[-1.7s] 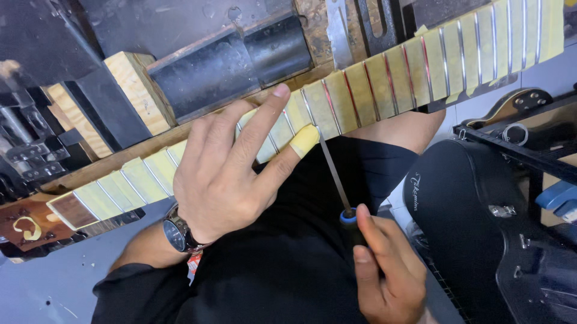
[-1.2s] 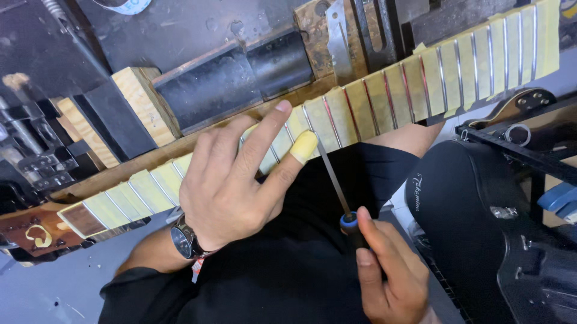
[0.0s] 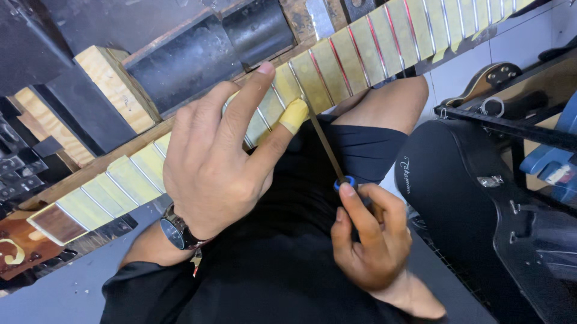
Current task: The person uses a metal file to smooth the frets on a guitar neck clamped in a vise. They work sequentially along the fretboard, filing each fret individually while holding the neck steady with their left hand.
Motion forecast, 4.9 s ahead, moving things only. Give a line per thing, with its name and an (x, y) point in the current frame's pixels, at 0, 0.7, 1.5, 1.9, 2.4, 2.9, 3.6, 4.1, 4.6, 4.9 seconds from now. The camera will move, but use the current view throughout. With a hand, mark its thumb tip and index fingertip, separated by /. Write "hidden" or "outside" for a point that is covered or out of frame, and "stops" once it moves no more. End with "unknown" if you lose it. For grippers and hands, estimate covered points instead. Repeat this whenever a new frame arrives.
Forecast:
metal file with black and blue handle: (336, 167) (322, 135) (339, 168) (349, 132) (337, 165) (328, 162) (329, 157) (335, 170) (324, 155) (334, 165)
left hand: (284, 108)/(283, 116) (287, 113)/(271, 92) (286, 115)/(264, 74) (282, 115)/(275, 111) (281, 113)/(285, 124) (284, 116)/(279, 122) (287, 116)/(264, 78) (275, 122)/(292, 110) (293, 124)/(272, 124) (276, 121)/(280, 123)
right hand: (345, 207)/(348, 188) (333, 182)/(334, 149) (349, 210)/(352, 185) (360, 183)/(370, 141) (349, 209)/(355, 185) (344, 205)/(348, 178) (344, 201)/(347, 173) (344, 215)/(343, 191) (337, 201)/(335, 169) (344, 208)/(347, 182)

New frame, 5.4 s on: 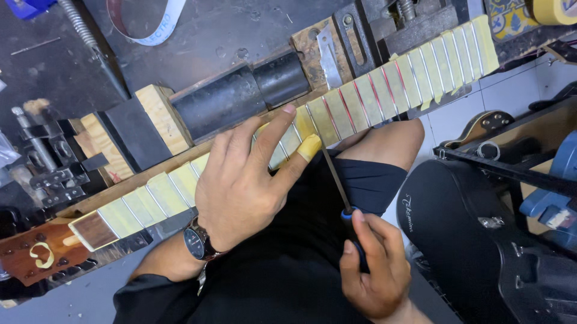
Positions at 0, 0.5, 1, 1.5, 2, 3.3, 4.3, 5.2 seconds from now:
metal file with black and blue handle: (343, 198) (340, 190) (332, 174) (324, 155) (341, 154) (323, 155) (324, 149) (335, 177)
left hand: (296, 143)/(308, 138) (301, 145)/(295, 144) (301, 144)/(295, 149) (300, 147)/(308, 136) (308, 148)/(295, 146) (300, 145)/(299, 143) (305, 144)/(300, 134) (307, 144)/(295, 137)
right hand: (352, 242)/(358, 216) (348, 237)/(357, 206) (343, 219)/(347, 191) (335, 197)/(338, 163) (354, 204)/(360, 168) (337, 198)/(322, 168) (333, 192)/(331, 165) (346, 217)/(341, 192)

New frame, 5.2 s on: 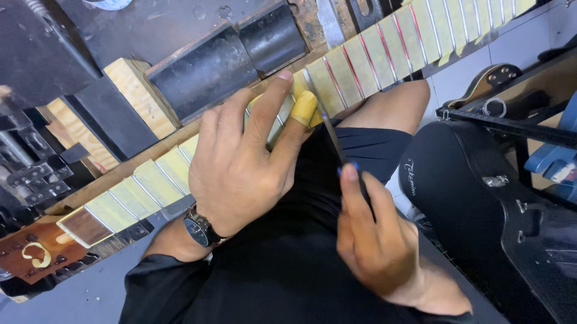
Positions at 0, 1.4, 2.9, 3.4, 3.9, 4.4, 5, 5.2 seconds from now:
metal file with black and blue handle: (340, 153) (349, 166) (353, 145) (362, 150) (370, 148) (351, 154) (331, 123) (341, 148)
left hand: (306, 118)/(293, 111) (307, 123)/(279, 87) (311, 125)/(293, 75) (314, 144)/(311, 126) (314, 118)/(283, 80) (304, 126)/(295, 127) (296, 119)/(301, 112) (296, 117)/(303, 102)
right hand: (354, 195)/(348, 170) (360, 212)/(368, 178) (366, 188)/(371, 147) (368, 199)/(379, 152) (382, 196)/(388, 152) (366, 202)/(370, 158) (347, 167)/(340, 133) (355, 191)/(356, 161)

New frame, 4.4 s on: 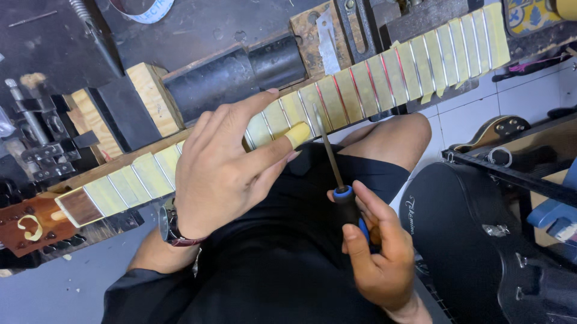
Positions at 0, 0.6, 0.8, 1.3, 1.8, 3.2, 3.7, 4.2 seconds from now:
metal file with black and blue handle: (338, 177) (319, 145) (327, 170) (330, 154) (335, 187) (327, 163) stops
left hand: (295, 144)/(286, 144) (287, 137)/(293, 131) (288, 135)/(295, 123) (288, 137)/(294, 127) (297, 139)/(275, 108) (282, 136)/(301, 123) (284, 132)/(300, 119) (282, 130)/(300, 117)
right hand: (347, 225)/(356, 184) (329, 187)/(325, 155) (336, 212)/(338, 183) (339, 202)/(345, 163) (342, 229)/(347, 204) (339, 208)/(342, 174) (336, 208)/(337, 175) (343, 211)/(342, 175)

